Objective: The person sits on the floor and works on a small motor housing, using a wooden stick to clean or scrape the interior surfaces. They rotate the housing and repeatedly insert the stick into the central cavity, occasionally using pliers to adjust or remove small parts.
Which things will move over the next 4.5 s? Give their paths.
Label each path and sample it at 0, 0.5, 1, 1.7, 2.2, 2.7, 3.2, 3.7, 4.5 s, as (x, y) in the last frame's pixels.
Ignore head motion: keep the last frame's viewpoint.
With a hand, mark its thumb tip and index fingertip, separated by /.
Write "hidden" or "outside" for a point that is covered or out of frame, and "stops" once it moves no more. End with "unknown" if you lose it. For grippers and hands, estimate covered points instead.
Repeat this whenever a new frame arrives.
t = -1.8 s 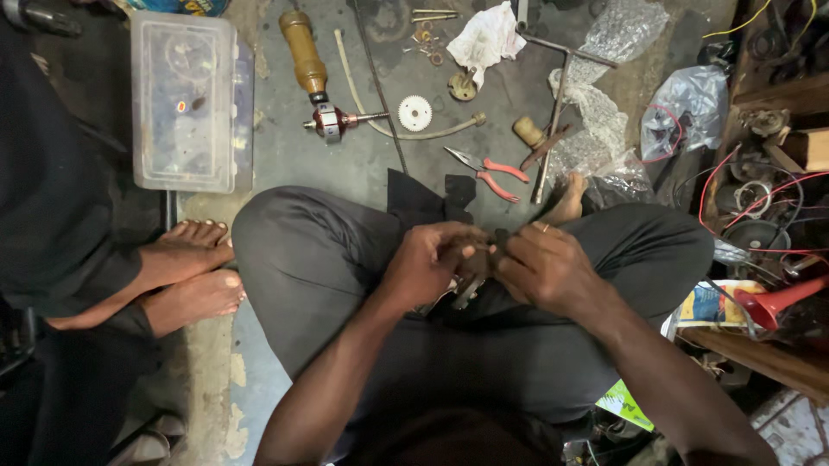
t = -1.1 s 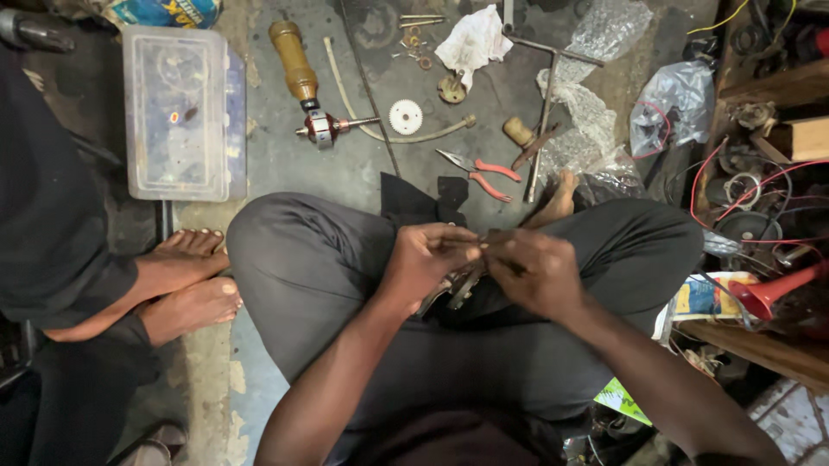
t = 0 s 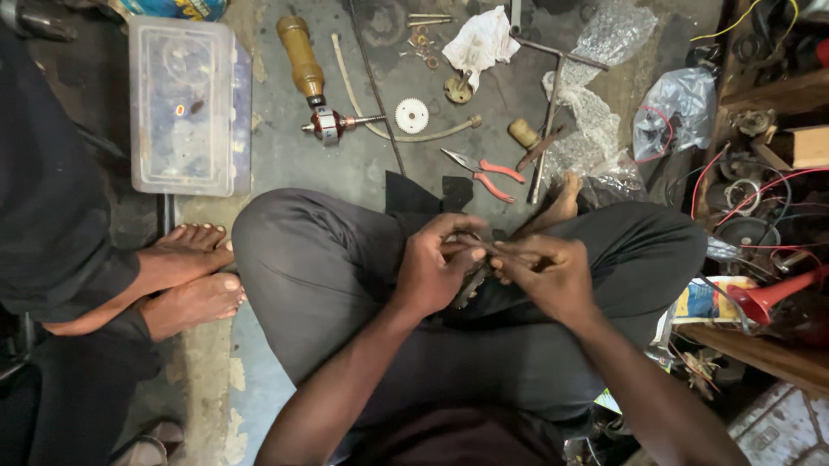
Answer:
grey metal motor housing: (469, 285) (469, 285) (486, 269) (490, 267) (490, 270) (485, 269) (489, 276) (494, 281) (479, 249)
thin brown stick: (490, 247) (495, 248) (504, 254) (506, 248) (504, 235) (509, 239) (514, 244) (505, 248) hidden
left hand: (480, 254)/(481, 225) (489, 256)/(495, 227) (485, 314)/(476, 218) (502, 310)/(479, 214) (502, 313)/(480, 215) (512, 305)/(484, 219) (484, 254)/(495, 230) (486, 257)/(493, 234) (475, 247)/(482, 217)
right hand: (500, 258)/(498, 248) (502, 257)/(508, 245) (495, 256)/(500, 243) (495, 250)/(504, 242) (501, 242)/(505, 226) (500, 248)/(507, 240) (508, 254)/(513, 244) (515, 263)/(508, 251) (493, 245)/(497, 234)

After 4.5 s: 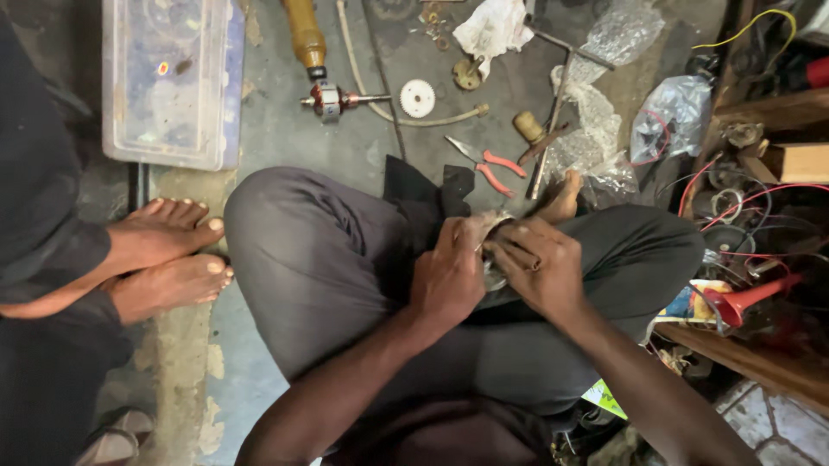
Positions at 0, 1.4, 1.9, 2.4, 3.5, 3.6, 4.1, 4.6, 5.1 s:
left hand: (476, 249)/(487, 219) (496, 265)/(494, 247) (478, 245)/(488, 228) (474, 240)/(456, 201) (478, 243)/(465, 213) (479, 244)/(463, 213) (474, 240)/(453, 205) (478, 239)/(470, 214) (479, 241)/(472, 213)
right hand: (495, 247)/(500, 236) (511, 269)/(500, 254) (506, 254)/(505, 243) (500, 235)/(496, 223) (509, 254)/(494, 230) (513, 255)/(497, 233) (504, 246)/(502, 233) (520, 252)/(509, 234) (502, 243)/(504, 232)

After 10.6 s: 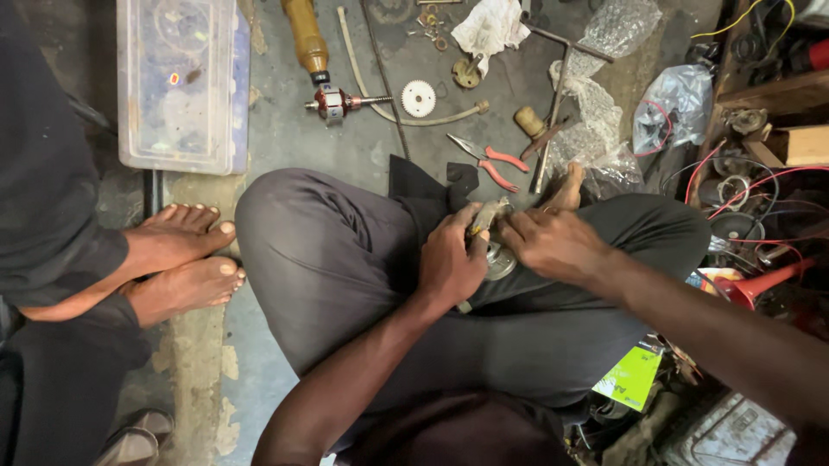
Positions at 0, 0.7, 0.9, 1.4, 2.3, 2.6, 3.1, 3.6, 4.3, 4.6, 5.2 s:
grey metal motor housing: (491, 242) (488, 238) (489, 232) (484, 234) (485, 239) (475, 240) (455, 231) (441, 251) (429, 273) (422, 280) (422, 280)
thin brown stick: hidden hidden hidden hidden (504, 229) (497, 225) (495, 214) (471, 232) (492, 240) (464, 224) (464, 184)
left hand: (483, 232)/(477, 204) (482, 235)/(479, 202) (484, 235)/(482, 202) (480, 236)/(477, 203) (474, 242)/(475, 207) (460, 234)/(463, 195) (436, 240)/(443, 196) (437, 262)/(438, 195) (414, 260)/(423, 243) (466, 247)/(441, 210) (445, 194)/(454, 176)
right hand: (521, 242)/(511, 225) (511, 247)/(507, 220) (516, 244)/(505, 224) (501, 231)/(504, 224) (501, 227)/(502, 231) (506, 233)/(505, 232) (509, 219)/(496, 206) (506, 228)/(487, 218) (518, 227)/(506, 211) (487, 223)/(478, 201) (477, 194)/(467, 182)

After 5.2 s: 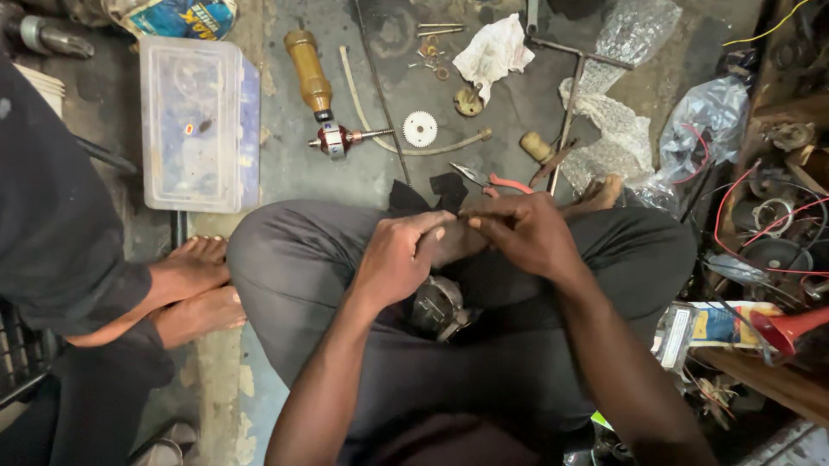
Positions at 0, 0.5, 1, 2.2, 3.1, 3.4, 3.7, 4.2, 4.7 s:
grey metal motor housing: (439, 307) (439, 307) (439, 307) (439, 307) (439, 307) (439, 307) (439, 307) (439, 300) (447, 265)
thin brown stick: (461, 219) (452, 223) (447, 220) (454, 229) (459, 229) (466, 228) (467, 229) (486, 247) (503, 260)
left hand: (439, 231)/(448, 213) (444, 231)/(444, 221) (442, 232)/(443, 215) (448, 239)/(448, 222) (454, 234)/(452, 211) (449, 238)/(454, 212) (447, 234)/(453, 201) (428, 288)/(445, 265) (445, 234)/(432, 229)
right hand: (478, 226)/(468, 214) (479, 231)/(463, 226) (471, 228)/(457, 218) (464, 235)/(461, 227) (462, 237)/(460, 215) (468, 235)/(465, 216) (468, 241)/(464, 215) (479, 255)/(477, 240) (501, 271)/(499, 259)

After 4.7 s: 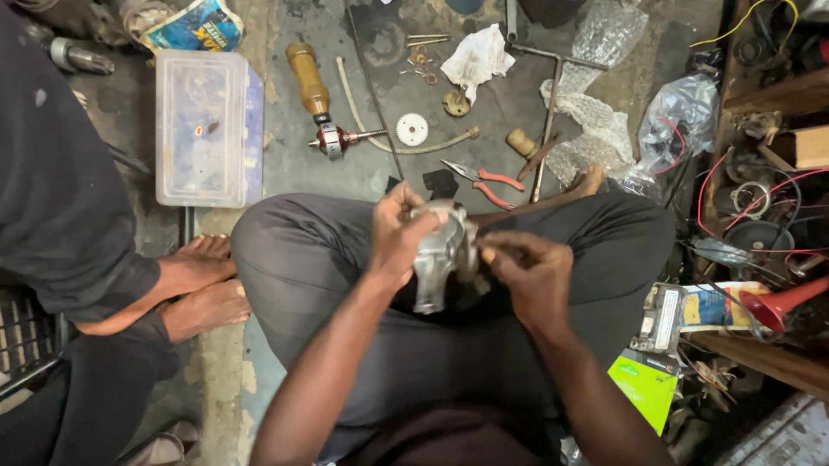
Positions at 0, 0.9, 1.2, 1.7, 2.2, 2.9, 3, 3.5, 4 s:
grey metal motor housing: (443, 255) (463, 254) (462, 256) (464, 254) (470, 251) stops
thin brown stick: (494, 243) (477, 232) hidden hidden hidden hidden hidden hidden hidden
left hand: (437, 218)/(424, 214) (457, 200)/(465, 204) (458, 196)/(461, 210) (463, 203)/(465, 212) (464, 203)/(465, 217) (465, 205)/(466, 210) stops
right hand: (491, 254)/(490, 242) (474, 242)/(474, 232) (470, 244)/(469, 235) (473, 238)/(472, 226) (475, 231)/(481, 234) (479, 249)/(479, 234) (480, 249)/(478, 235) (477, 238)/(479, 228) (487, 248)/(493, 245)

